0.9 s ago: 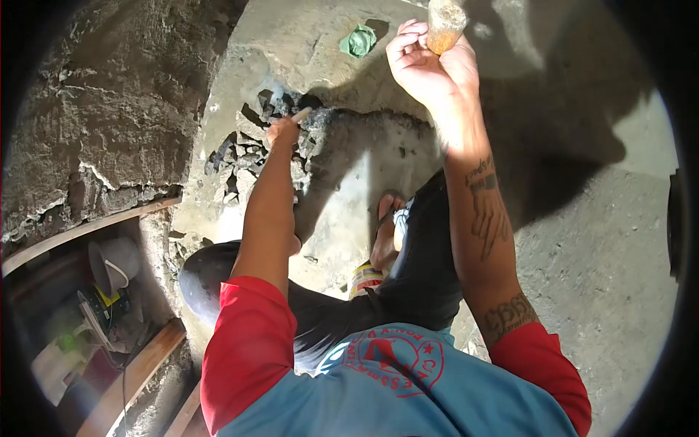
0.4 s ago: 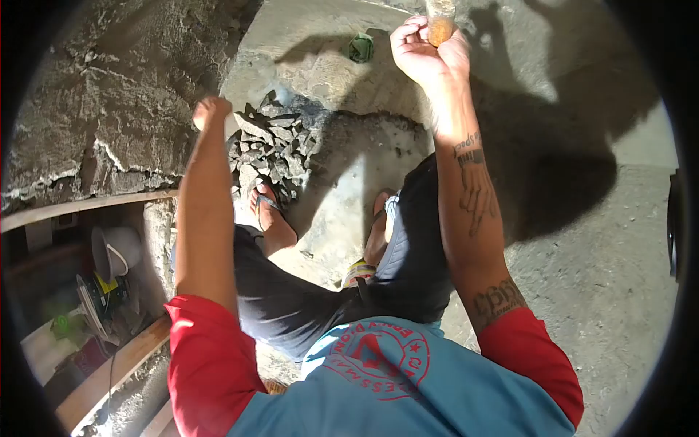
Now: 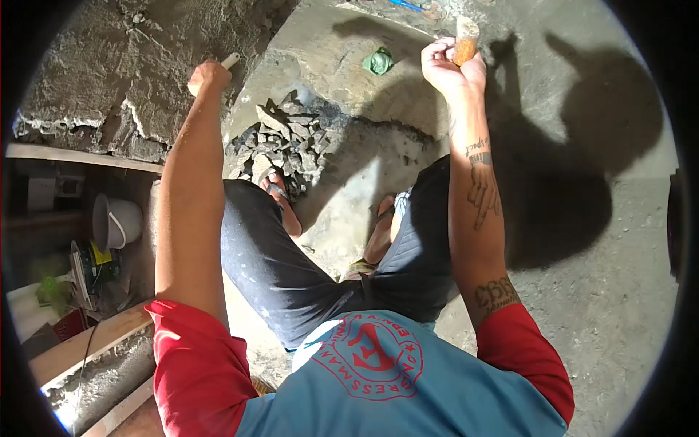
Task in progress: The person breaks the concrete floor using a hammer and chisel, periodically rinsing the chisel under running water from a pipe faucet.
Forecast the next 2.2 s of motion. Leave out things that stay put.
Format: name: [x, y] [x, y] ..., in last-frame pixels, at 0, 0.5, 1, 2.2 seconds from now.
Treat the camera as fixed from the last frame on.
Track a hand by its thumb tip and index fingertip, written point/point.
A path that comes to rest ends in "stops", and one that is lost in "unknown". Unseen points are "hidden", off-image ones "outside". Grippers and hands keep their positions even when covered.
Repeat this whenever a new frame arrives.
wooden-handled hammer: [466, 38] [479, 39] [525, 53] [557, 26]
metal chisel: [226, 63] [250, 103] [263, 97] [268, 88]
left hand: [223, 75]/[213, 72] [244, 110]/[233, 113] [263, 102]/[249, 104] [273, 93]/[259, 94]
right hand: [464, 41]/[461, 50] [479, 39]/[473, 49] [519, 45]/[506, 47] [551, 12]/[556, 32]

